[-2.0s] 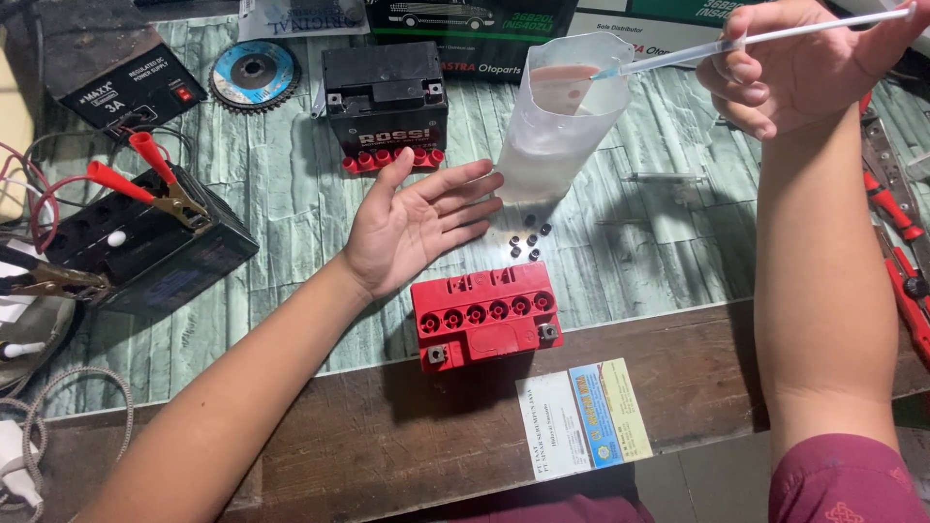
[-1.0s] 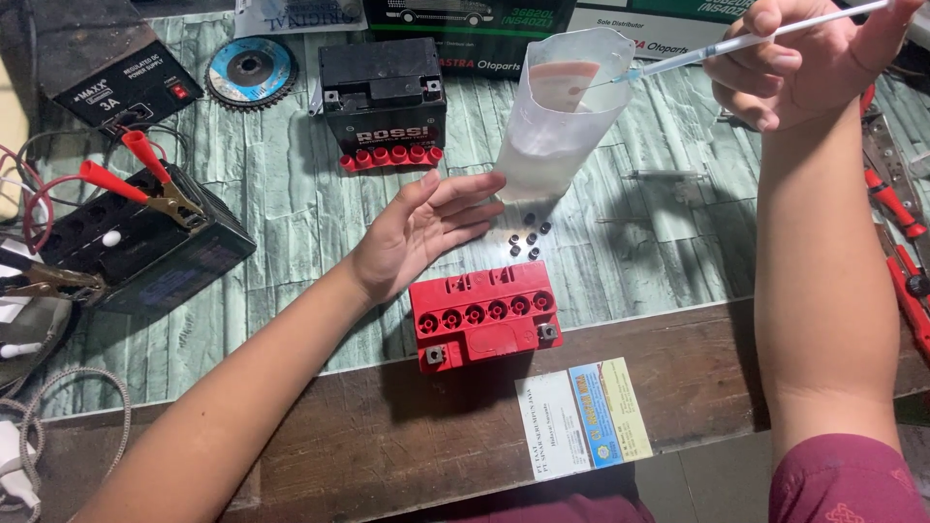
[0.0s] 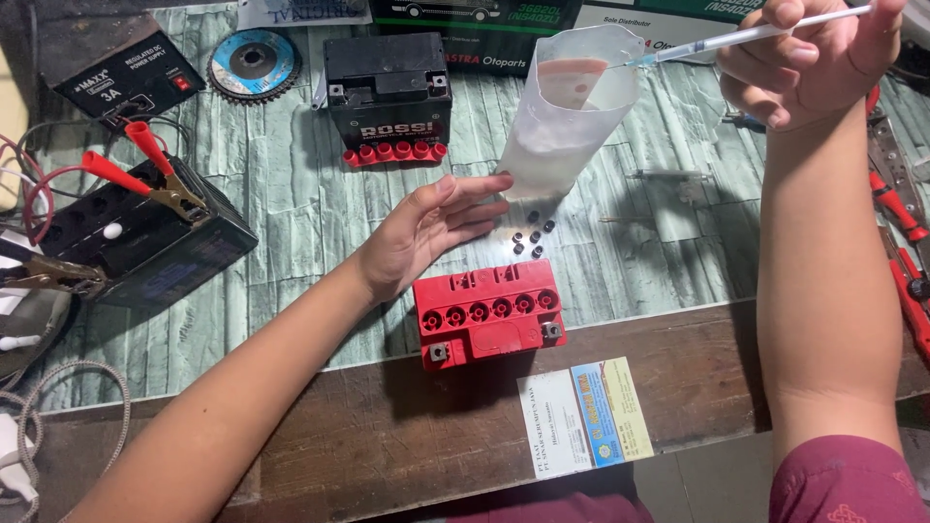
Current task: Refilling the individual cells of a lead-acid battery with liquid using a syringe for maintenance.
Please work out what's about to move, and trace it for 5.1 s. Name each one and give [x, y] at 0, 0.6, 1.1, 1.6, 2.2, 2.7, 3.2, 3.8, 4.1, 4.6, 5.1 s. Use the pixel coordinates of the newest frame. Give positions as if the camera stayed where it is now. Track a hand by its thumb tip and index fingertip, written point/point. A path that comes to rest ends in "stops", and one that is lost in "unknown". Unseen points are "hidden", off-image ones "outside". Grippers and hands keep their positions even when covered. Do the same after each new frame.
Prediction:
thin syringe with blue needle hub: [718, 42] [714, 46] [715, 51] [705, 51] [692, 70] [723, 25] [686, 109] [623, 255] [576, 253] [550, 256] [534, 256]
left hand: [448, 180]/[504, 181] [453, 184]/[504, 182] [453, 185]/[504, 183] [454, 186]/[505, 183] [457, 192]/[506, 183] [458, 193]/[506, 184] [461, 195]/[505, 184] [483, 204]/[491, 223] [537, 300]/[555, 259] [529, 306]/[545, 274] [527, 294]/[531, 269]
right hand: [894, 6]/[786, 28] [852, 12]/[779, 32] [832, 20]/[780, 42] [814, 20]/[771, 40] [804, 22]/[754, 56] outside/[821, 19] unknown

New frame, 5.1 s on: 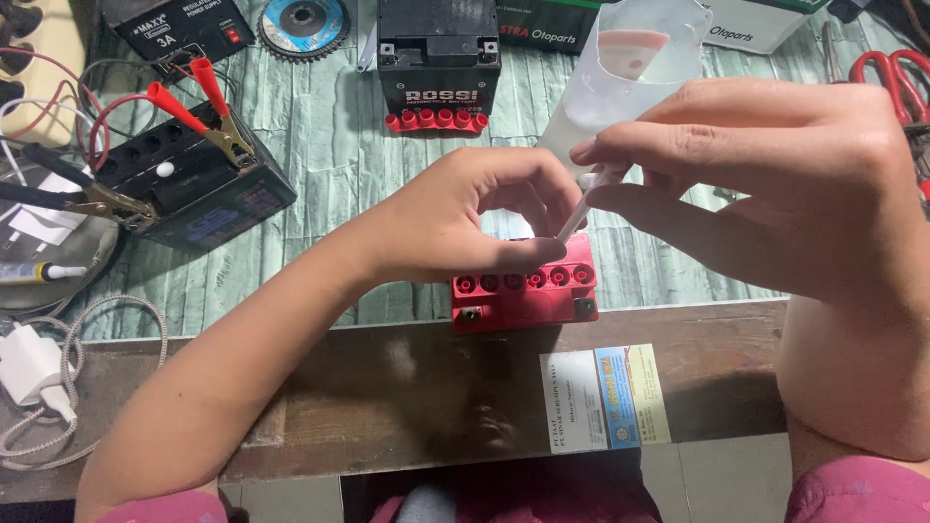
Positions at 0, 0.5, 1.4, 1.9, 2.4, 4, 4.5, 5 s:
thin syringe with blue needle hub: [578, 214] [559, 240] [543, 253] [545, 255] [547, 250] [552, 255] [554, 257] [560, 256]
left hand: [565, 254]/[572, 228] [545, 271]/[541, 252] [537, 271]/[493, 272] [539, 266]/[494, 278] [535, 265]/[494, 270] [534, 266]/[495, 276] [528, 265]/[491, 280] [525, 262]/[489, 286]
right hand: [593, 184]/[593, 159] [587, 229]/[565, 201] [554, 257]/[553, 236] [549, 245]/[570, 230] [565, 214]/[575, 220] unknown

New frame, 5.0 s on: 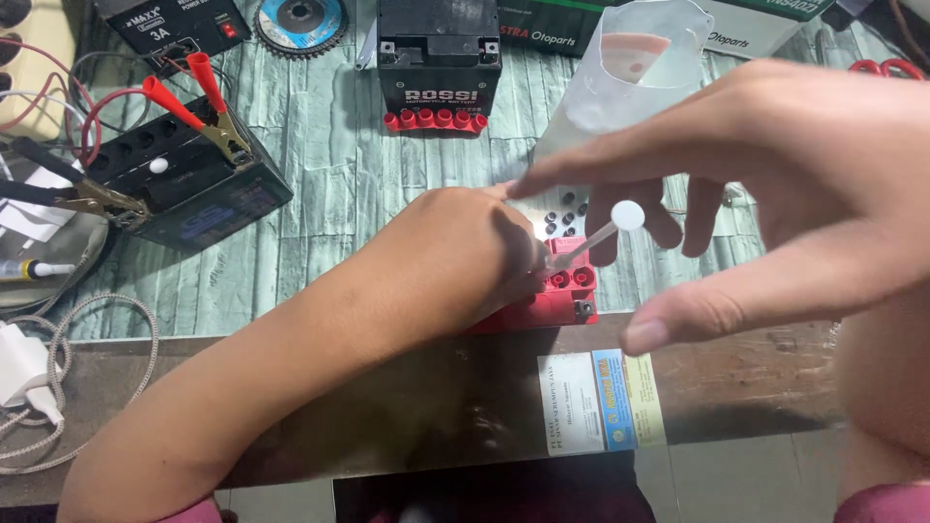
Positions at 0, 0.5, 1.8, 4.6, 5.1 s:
left hand: [529, 265]/[493, 288] [552, 277]/[485, 277] [557, 217]/[556, 212] [476, 141]/[549, 153] [477, 143]/[549, 154]
right hand: [646, 347]/[520, 228] [716, 184]/[563, 243] unknown

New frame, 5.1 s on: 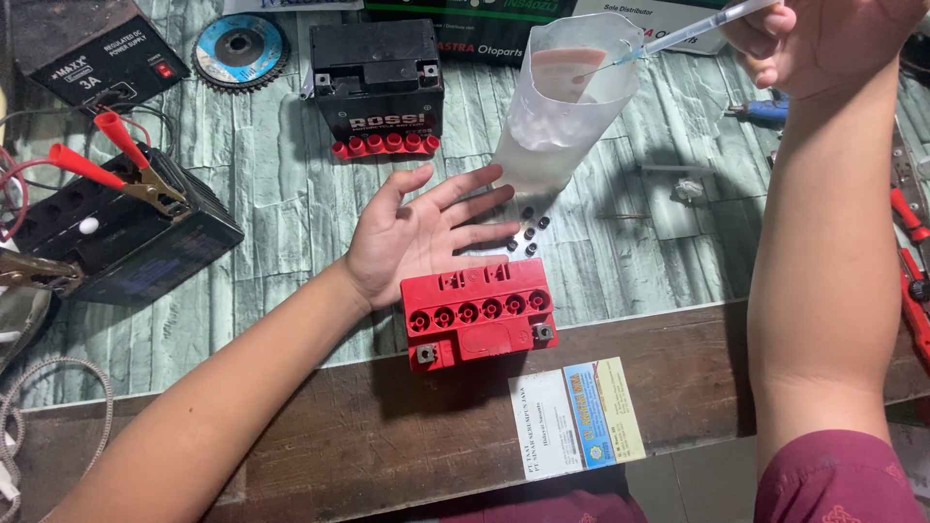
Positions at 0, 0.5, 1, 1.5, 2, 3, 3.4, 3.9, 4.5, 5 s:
thin syringe with blue needle hub: hidden hidden [704, 25] [705, 28] [708, 27] [718, 25] [706, 73] [704, 70] [702, 74] [690, 69]

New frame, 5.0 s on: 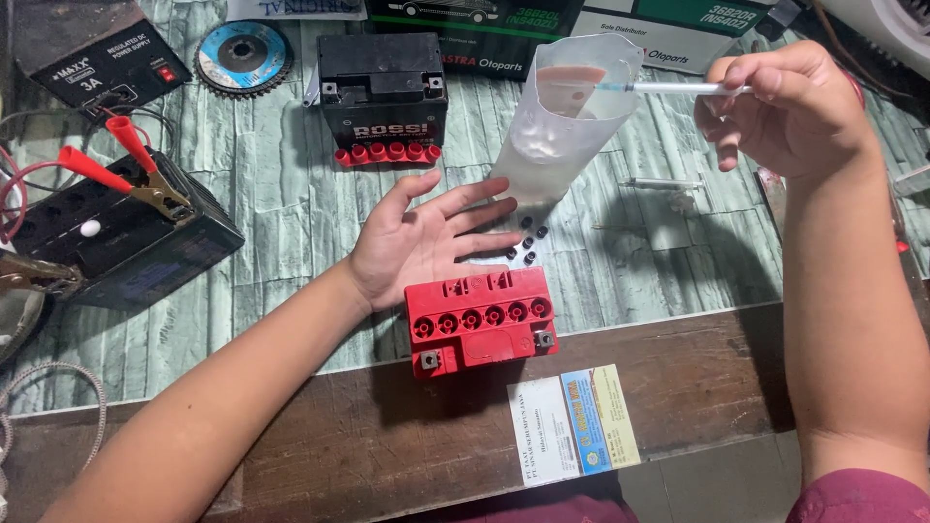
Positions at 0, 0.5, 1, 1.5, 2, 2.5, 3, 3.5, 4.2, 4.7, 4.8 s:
thin syringe with blue needle hub: [679, 89] [665, 103] [676, 94] [682, 83] [669, 89] [729, 120] [611, 265] [583, 272] [531, 289] [511, 311] [510, 309]
left hand: [435, 174]/[507, 184] [436, 174]/[508, 185] [437, 175]/[508, 185] [437, 172]/[509, 185] [438, 174]/[510, 185] [462, 192]/[525, 240] [536, 294]/[555, 259] [531, 311]/[538, 296] [500, 319]/[489, 315] [493, 323]/[482, 319] [491, 323]/[484, 317]
right hand: [758, 82]/[735, 91] [714, 117]/[694, 103] [735, 104]/[715, 91] [739, 96]/[716, 83] [725, 100]/[708, 88] [805, 107]/[772, 100] [672, 247]/[635, 255] [610, 248]/[589, 264] [564, 280]/[523, 281] [557, 313]/[549, 295] [555, 304]/[549, 288]

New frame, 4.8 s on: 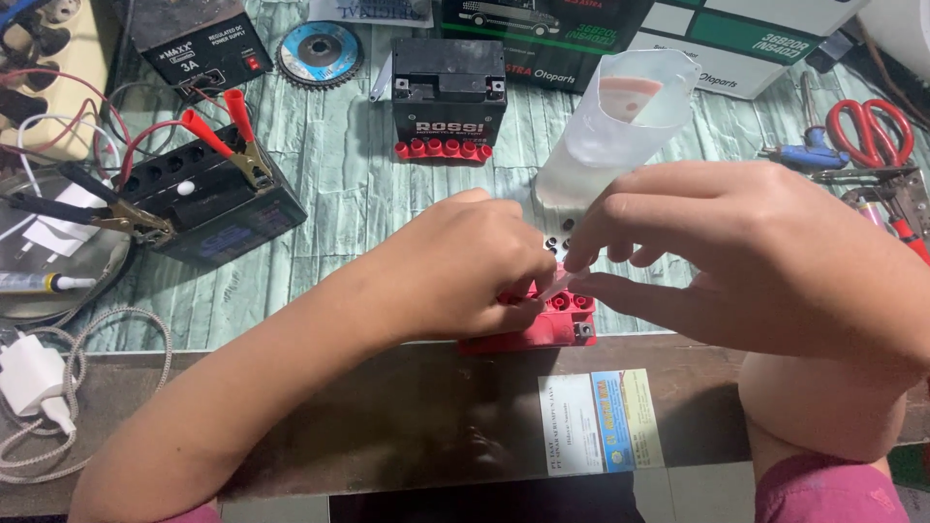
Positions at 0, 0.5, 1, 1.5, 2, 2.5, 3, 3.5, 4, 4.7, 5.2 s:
thin syringe with blue needle hub: [554, 289] [553, 289] [550, 288] [548, 283] [552, 279] [554, 279] [559, 279] [558, 282] [573, 279] [619, 289] [777, 109]
left hand: [531, 305]/[524, 300] [531, 308]/[522, 301] [534, 288]/[513, 296] [537, 279]/[523, 284] [538, 271]/[502, 302] [543, 282]/[507, 300] [550, 286]/[513, 294] [546, 278]/[505, 301] [547, 283]/[509, 303] [547, 309]/[524, 293] [492, 184]/[545, 211]
right hand: [600, 283]/[597, 266] [583, 268]/[592, 272] [566, 277]/[578, 277] [551, 262]/[548, 263] [558, 254]/[570, 227] [562, 256]/[612, 241] [549, 264]/[606, 216] [552, 299]/[569, 183] [607, 344]/[543, 252] [754, 280]/[597, 304] [913, 77]/[865, 113]

